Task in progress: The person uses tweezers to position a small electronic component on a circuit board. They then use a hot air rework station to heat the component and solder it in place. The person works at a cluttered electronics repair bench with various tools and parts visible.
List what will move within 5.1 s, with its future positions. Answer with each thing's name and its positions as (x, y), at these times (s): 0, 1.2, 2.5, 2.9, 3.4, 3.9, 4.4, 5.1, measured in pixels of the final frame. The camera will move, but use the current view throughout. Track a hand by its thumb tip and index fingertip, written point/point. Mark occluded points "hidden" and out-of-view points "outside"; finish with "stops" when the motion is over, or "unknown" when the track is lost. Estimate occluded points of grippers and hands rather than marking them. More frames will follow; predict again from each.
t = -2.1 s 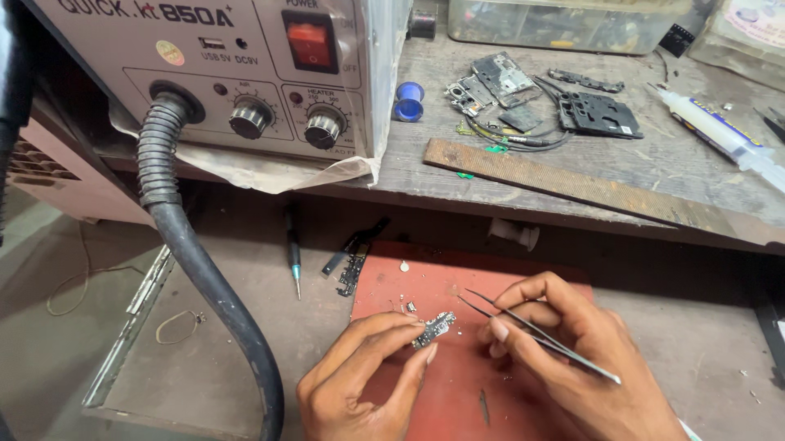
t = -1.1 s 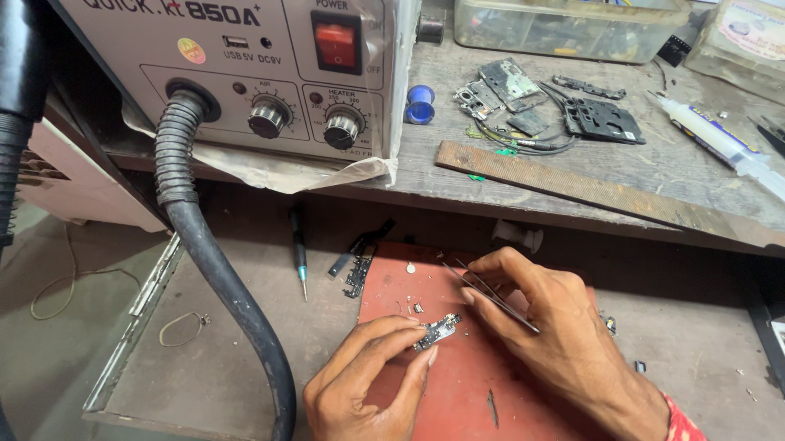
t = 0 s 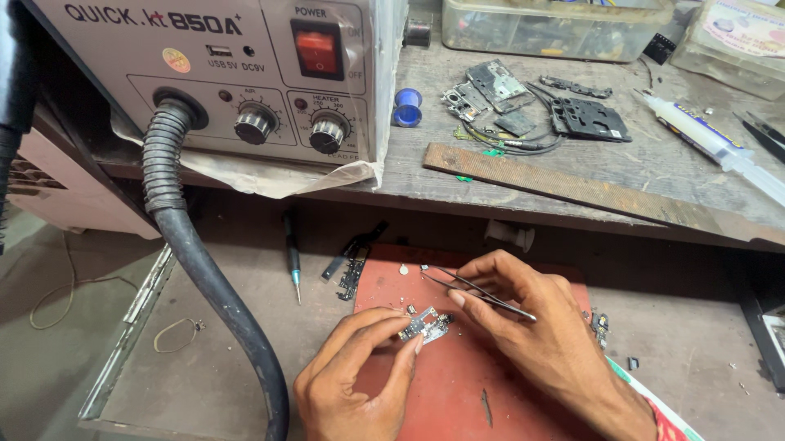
metal tweezers: (481, 295) (563, 356) (563, 370) (560, 370) (583, 382) (593, 380) (585, 375) (587, 395)
small dark circuit board: (420, 325) (451, 338) (455, 341) (453, 340) (458, 342) stops
tiny silver connector: (424, 267) (488, 325) (522, 329) (522, 329) (522, 329) (522, 329) (513, 340) (495, 345)
left hand: (414, 340)/(404, 318) (447, 352)/(441, 329) (452, 358)/(447, 336) (449, 354)/(446, 334) (454, 356)/(449, 335) stops
right hand: (460, 297)/(461, 277) (541, 363)/(536, 341) (534, 365)/(540, 351) (532, 366)/(538, 350) (561, 388)/(556, 360) (571, 386)/(570, 361) (562, 380)/(562, 357) (564, 399)/(562, 368)

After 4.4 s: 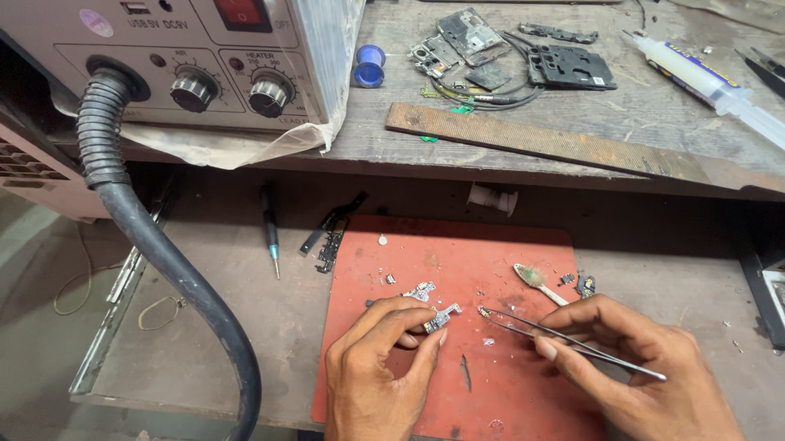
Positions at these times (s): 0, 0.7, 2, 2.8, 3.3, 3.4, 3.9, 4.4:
metal tweezers: (574, 344) (576, 364) (576, 354) (580, 345) (571, 336) (571, 336) (581, 334) (580, 334)
small dark circuit board: (440, 318) (439, 320) (446, 321) (450, 319) (452, 316) (452, 315) (461, 315) (458, 316)
left hand: (436, 335)/(433, 311) (437, 334)/(433, 312) (436, 337)/(437, 322) (439, 323)/(442, 312) (439, 322)/(442, 307) (437, 322)/(442, 309) (446, 321)/(449, 296) (443, 323)/(448, 300)
right hand: (550, 350)/(551, 326) (552, 368)/(551, 338) (553, 368)/(547, 336) (550, 357)/(553, 331) (541, 349)/(549, 328) (536, 345)/(544, 328) (544, 341)/(555, 330) (542, 339)/(555, 331)

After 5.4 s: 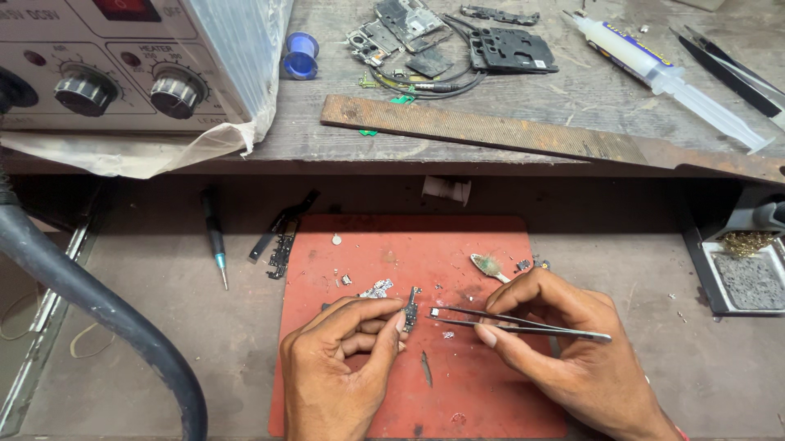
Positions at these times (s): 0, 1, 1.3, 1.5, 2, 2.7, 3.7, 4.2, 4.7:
metal tweezers: (521, 326) (532, 332) (529, 328) (526, 323) (521, 321) (523, 320) (539, 332) stops
small dark circuit board: (410, 311) (406, 307) (406, 308) (407, 307) (408, 310) (408, 308) (421, 313) stops
left hand: (398, 322)/(400, 294) (402, 322)/(401, 298) (401, 323)/(401, 298) (401, 321)/(401, 304) (399, 319)/(401, 293) (397, 314)/(400, 295) (411, 322)/(417, 298) stops

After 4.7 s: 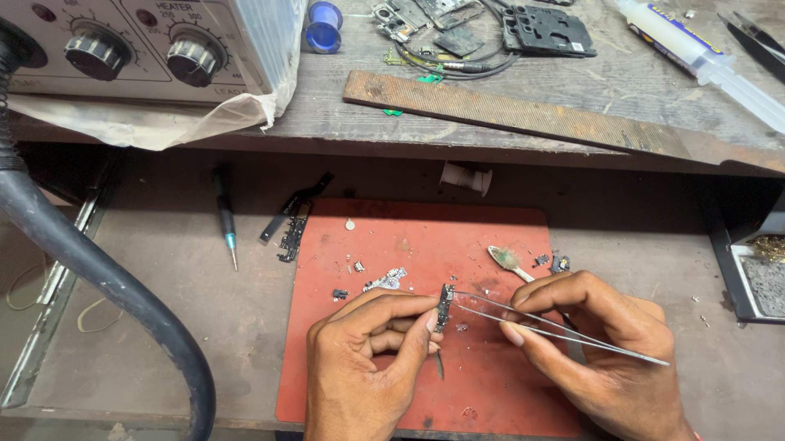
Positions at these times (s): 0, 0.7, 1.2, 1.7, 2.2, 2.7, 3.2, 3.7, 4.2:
metal tweezers: (562, 332) (560, 331) (559, 332) (558, 331) (555, 331) (526, 325) (483, 289) (474, 278) (483, 280)
small dark circuit board: (443, 309) (442, 309) (442, 310) (441, 311) (418, 322) (384, 324) (362, 320) stops
tiny silver connector: (449, 295) (448, 296) (448, 296) (447, 296) (444, 301) (431, 297) (404, 272) (397, 261) (400, 262)
left hand: (431, 319)/(440, 290) (432, 318)/(439, 291) (430, 320)/(438, 291) (428, 323)/(436, 293) (403, 333)/(414, 304) (369, 333)/(376, 303) (352, 330)/(357, 304) stops
right hand: (514, 329)/(526, 308) (512, 329)/(524, 309) (511, 328)/(523, 307) (512, 328)/(520, 307) (510, 328)/(519, 309) (487, 325)/(495, 306) (449, 294)/(459, 277) (440, 282)/(449, 263) (443, 283)/(453, 265)

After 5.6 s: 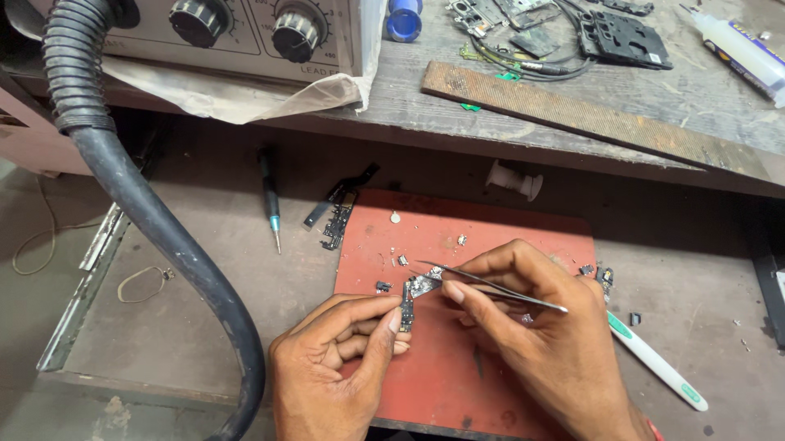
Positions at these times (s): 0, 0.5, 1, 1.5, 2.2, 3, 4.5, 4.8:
metal tweezers: (493, 288) (473, 279) (482, 280) (518, 289) (501, 283) (587, 307) (582, 308) (578, 307)
small dark circuit board: (406, 310) (404, 312) (406, 312) (405, 311) (406, 312) (469, 307) stops
tiny silver connector: (402, 260) (402, 260) (406, 259) (415, 263) (419, 265) (496, 299) (490, 296) (487, 296)
left hand: (395, 317)/(397, 290) (392, 319)/(395, 289) (393, 320)/(395, 290) (392, 320)/(396, 291) (395, 320)/(398, 289) (455, 312)/(463, 289) stops
right hand: (462, 292)/(467, 273) (443, 282)/(450, 268) (455, 284)/(455, 272) (488, 291)/(485, 276) (476, 287)/(475, 273) (552, 319)/(550, 301) (548, 310)/(551, 303) (545, 306)/(543, 300)

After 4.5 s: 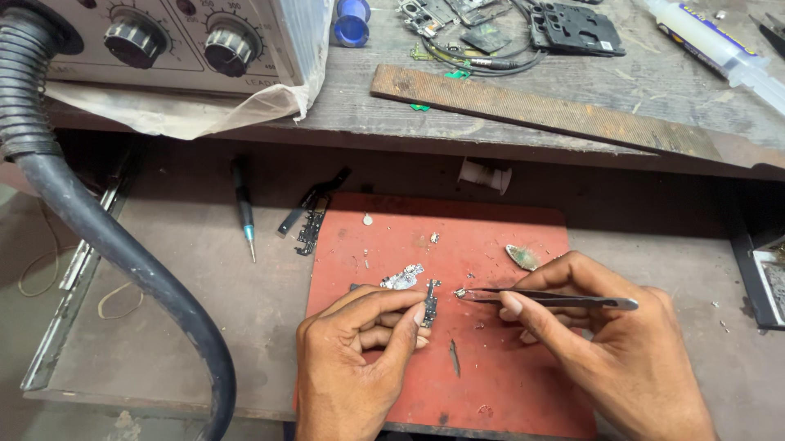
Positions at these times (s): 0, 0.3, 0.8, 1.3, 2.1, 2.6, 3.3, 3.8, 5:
metal tweezers: (549, 299) (544, 299) (543, 299) (543, 298) (545, 296) (553, 296) (568, 312) (557, 314) (575, 321)
small dark circuit board: (429, 306) (431, 308) (428, 312) (431, 314) (432, 315) (432, 314) (439, 317) stops
left hand: (418, 312)/(424, 287) (419, 314)/(425, 290) (417, 316)/(424, 293) (417, 319)/(425, 297) (419, 319)/(427, 296) (420, 319)/(428, 297) (428, 321)/(435, 300) (434, 324)/(444, 300) (428, 322)/(436, 304)
right hand: (516, 304)/(521, 296) (512, 299)/(511, 294) (511, 304)/(510, 294) (513, 303)/(511, 289) (516, 302)/(512, 286) (528, 304)/(520, 286) (531, 315)/(535, 300) (518, 319)/(521, 305) (535, 323)/(537, 301)

